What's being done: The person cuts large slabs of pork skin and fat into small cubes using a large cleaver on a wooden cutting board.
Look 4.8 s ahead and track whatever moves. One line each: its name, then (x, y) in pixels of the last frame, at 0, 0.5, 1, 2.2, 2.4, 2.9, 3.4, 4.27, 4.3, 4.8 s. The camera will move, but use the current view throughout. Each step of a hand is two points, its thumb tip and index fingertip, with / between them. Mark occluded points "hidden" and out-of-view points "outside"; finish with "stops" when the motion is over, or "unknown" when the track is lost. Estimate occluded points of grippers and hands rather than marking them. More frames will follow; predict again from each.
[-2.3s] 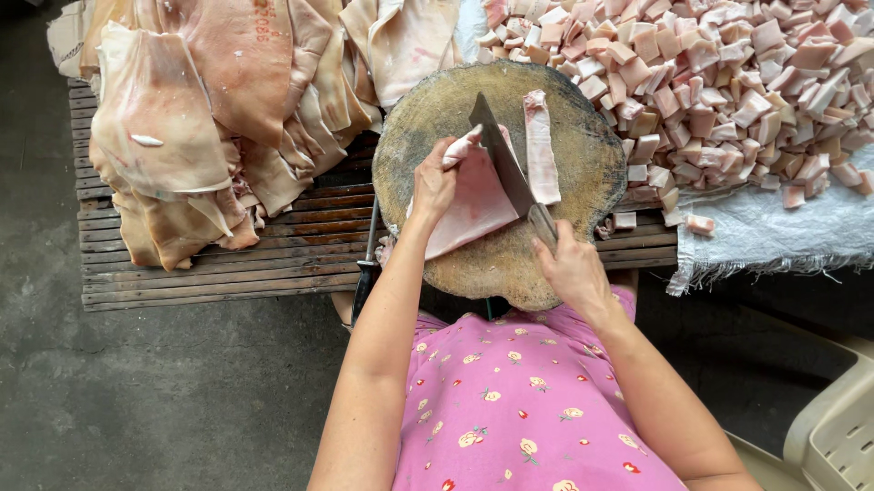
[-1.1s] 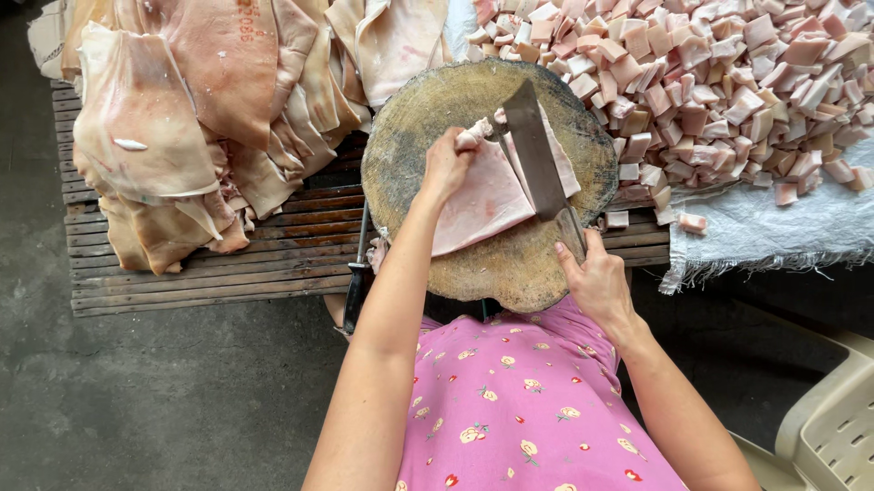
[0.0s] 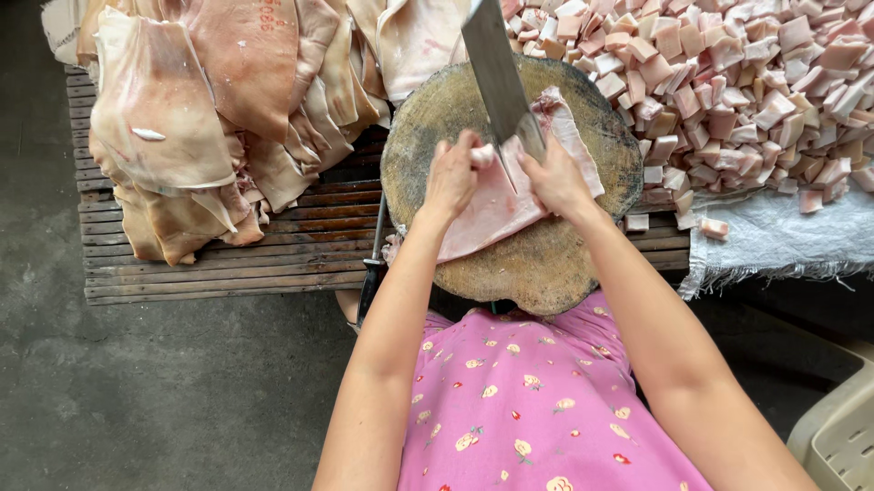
large cleaver: (500, 79) (565, 136) (535, 190) (497, 125) (534, 118) (515, 198) (522, 121) (471, 159) (474, 167) (512, 157)
pork skin slab: (489, 207) (490, 216) (473, 203) (481, 217) (486, 216) (472, 227) (472, 206) (471, 226) (470, 226) (472, 246)
left hand: (471, 164)/(480, 145) (463, 194)/(474, 170) (440, 169)/(431, 140) (448, 206)/(459, 194) (456, 208)/(459, 201) (453, 194)/(455, 188) (423, 170)/(410, 154) (452, 202)/(456, 192) (450, 202)/(455, 193) (444, 225)/(446, 220)
right hand: (521, 160)/(533, 157) (561, 258)/(584, 246) (560, 270)/(576, 267) (533, 218)/(546, 211) (555, 257)/(573, 237) (553, 277)/(571, 270) (552, 251)/(572, 233) (504, 229)/(525, 224) (509, 240)/(529, 234) (548, 285)/(564, 266)

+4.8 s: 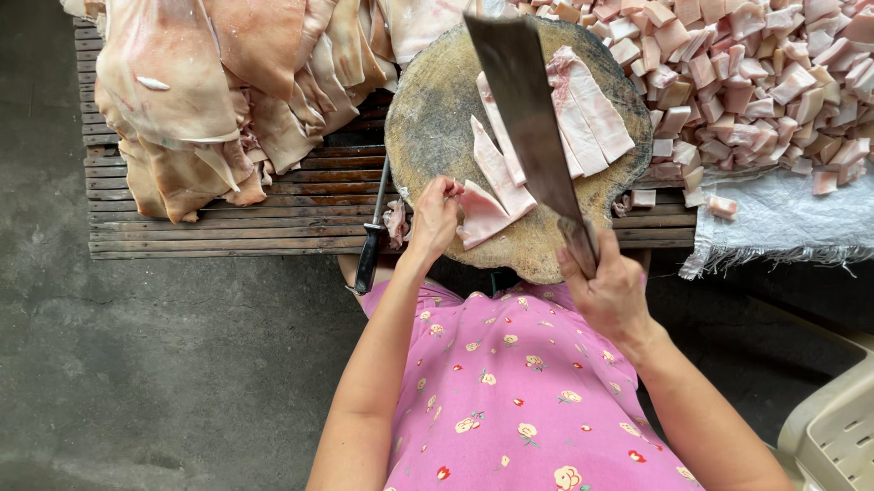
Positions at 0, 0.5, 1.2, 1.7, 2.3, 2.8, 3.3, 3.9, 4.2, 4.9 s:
large cleaver: (527, 120) (515, 176) (499, 126) (445, 146) (496, 185) (504, 162) (460, 147) (447, 111) (449, 172) (574, 145)
pork skin slab: (482, 214) (473, 202) (486, 176) (473, 164) (468, 178) (457, 177) (456, 178) (451, 176) (458, 173) hidden
left hand: (453, 195)/(455, 190) (446, 172)/(449, 170) (434, 179)/(429, 160) (478, 198)/(476, 189) (466, 193)/(467, 187) (442, 184)/(439, 172) (438, 175)/(437, 173) (413, 182)/(409, 157) (439, 178)/(435, 165) (498, 166)/(470, 158)
right hand: (559, 253)/(576, 235) (551, 247)/(569, 240) (533, 239)/(551, 220) (495, 224)/(505, 213) (532, 260)/(548, 248) (534, 238)/(549, 233) (505, 238)/(522, 226) (495, 235)/(511, 221) (487, 243)/(506, 234) (585, 244)/(589, 249)

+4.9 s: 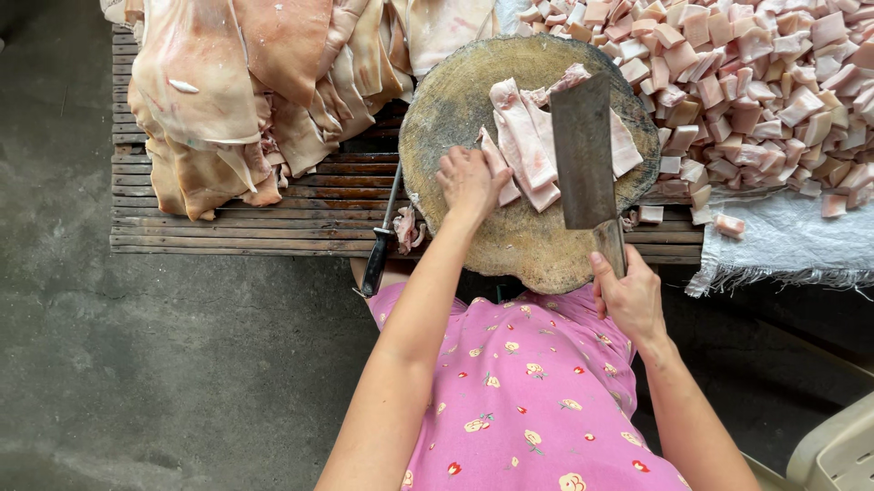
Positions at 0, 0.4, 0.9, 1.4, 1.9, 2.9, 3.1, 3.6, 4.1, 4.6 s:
large cleaver: (584, 157) (563, 174) (519, 182) (482, 105) (495, 150) (617, 163) (641, 179) (636, 177) (630, 181) (626, 177)
short pork skin strip: (497, 166) (444, 139) (464, 168) (455, 181) (454, 182) hidden hidden hidden hidden hidden
left hand: (508, 176)/(481, 167) (444, 131)/(456, 138) (459, 186)/(453, 167) (433, 189)/(427, 181) (439, 186)/(434, 179) (500, 191)/(485, 144) (510, 193)/(506, 154) (574, 116)/(595, 78) (511, 77)/(506, 57) (498, 135)/(490, 112)
right hand: (592, 254)/(596, 260) (576, 276)/(582, 271) (544, 263)/(558, 257) (521, 237)/(538, 220) (529, 242)/(544, 236) (610, 255)/(621, 258) (616, 263)/(625, 271) (612, 263)/(622, 272) (610, 266)/(621, 272) (624, 262)/(637, 265)

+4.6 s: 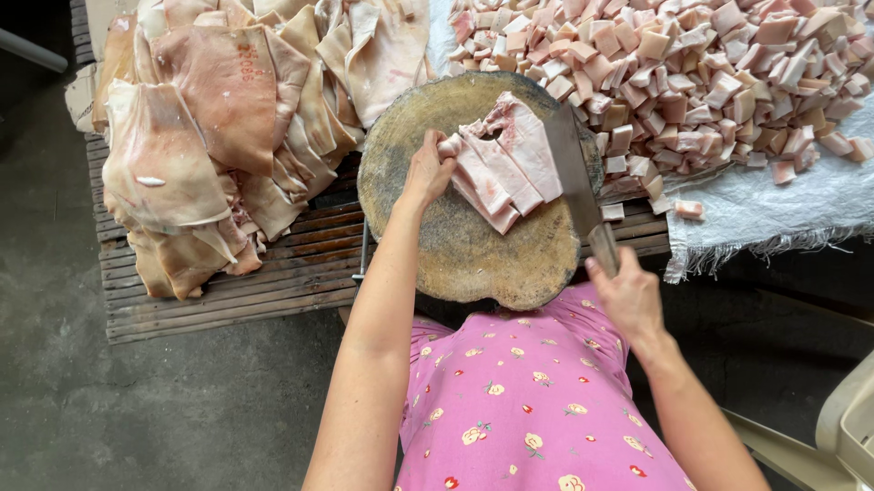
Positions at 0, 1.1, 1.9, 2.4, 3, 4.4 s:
large cleaver: (575, 177) (562, 194) (596, 196) (610, 178) (542, 153) (539, 127)
pointed pork skin strip: (482, 198) (469, 217) (519, 187) (531, 180) (512, 180) (499, 183)
wide pork skin strip: (535, 145) (409, 199) stops
left hand: (453, 159)/(441, 139) (433, 208)/(413, 196) (513, 158)/(497, 141) (501, 199)/(488, 187) (476, 185)/(470, 180) (484, 182)/(483, 178)
right hand: (590, 259)/(605, 259) (577, 282)/(594, 273) (598, 283)/(612, 282) (609, 261)/(621, 262) (563, 229)/(577, 227) (568, 225)/(585, 218)

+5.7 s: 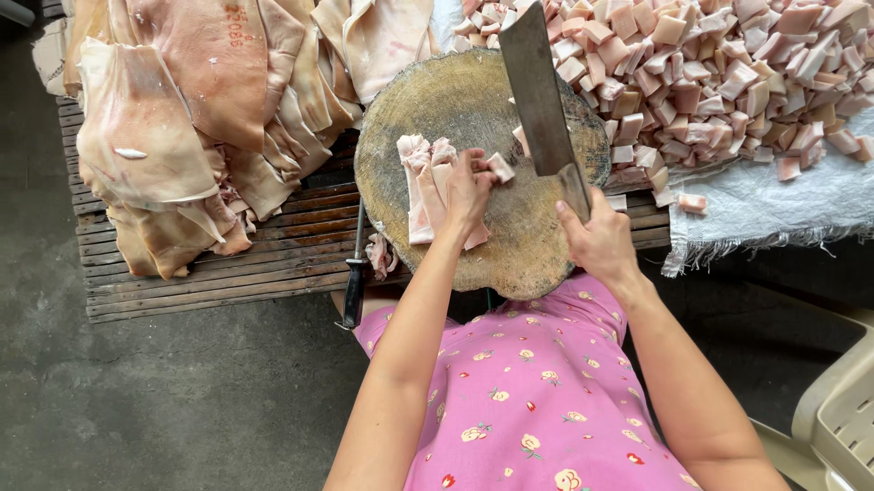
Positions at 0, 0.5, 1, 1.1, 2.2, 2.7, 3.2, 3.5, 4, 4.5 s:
large cleaver: (538, 98) (544, 151) (591, 146) (597, 150) (562, 121) (541, 132) (526, 147) (558, 95) (528, 138) (511, 149)
pork skin strip: hidden (443, 182) (422, 175) (450, 149) (499, 165) (510, 164) stops
left hand: (487, 170)/(483, 154) (479, 219)/(464, 199) (420, 180)/(415, 166) (448, 151)/(445, 134) (476, 173)/(470, 167) (487, 169)/(483, 162) (491, 168)/(484, 162) (492, 168)/(492, 162) (496, 166)/(494, 162) (495, 168)/(490, 155)
right hand: (559, 207)/(571, 204) (589, 222)/(605, 218) (602, 230)/(618, 225) (597, 241)/(611, 240) (579, 205)/(594, 204) (563, 212)/(583, 210) (550, 219)/(571, 214) (580, 207)/(596, 204) (558, 226)/(572, 223) (536, 223)/(557, 219)

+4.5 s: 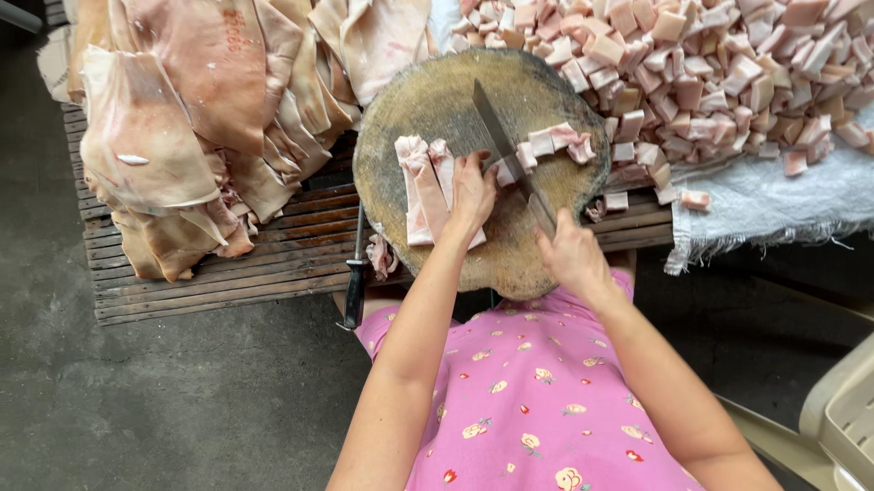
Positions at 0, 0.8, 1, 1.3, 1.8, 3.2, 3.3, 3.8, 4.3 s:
large cleaver: (508, 150) (624, 123) (676, 54) (670, 73) (587, 153) (534, 142) (544, 124) (529, 152) (523, 144)
long pork skin strip: (445, 177) (445, 177) (445, 177) (445, 177) (458, 202) (500, 172) stops
left hand: (493, 169)/(487, 155) (576, 138)/(546, 91) (592, 70)/(564, 22) (458, 84)/(456, 65) (461, 172)/(431, 162) (459, 185)/(452, 175) (460, 185)/(452, 175) (468, 188)/(461, 178) (480, 185)/(472, 176)
right hand: (534, 224)/(556, 219) (603, 213)/(607, 222) (637, 163)/(640, 170) (647, 191)/(657, 197) (592, 237)/(610, 239) (560, 214)/(578, 214) (570, 210)/(586, 210) (551, 219)/(571, 216) (548, 217)/(570, 211)

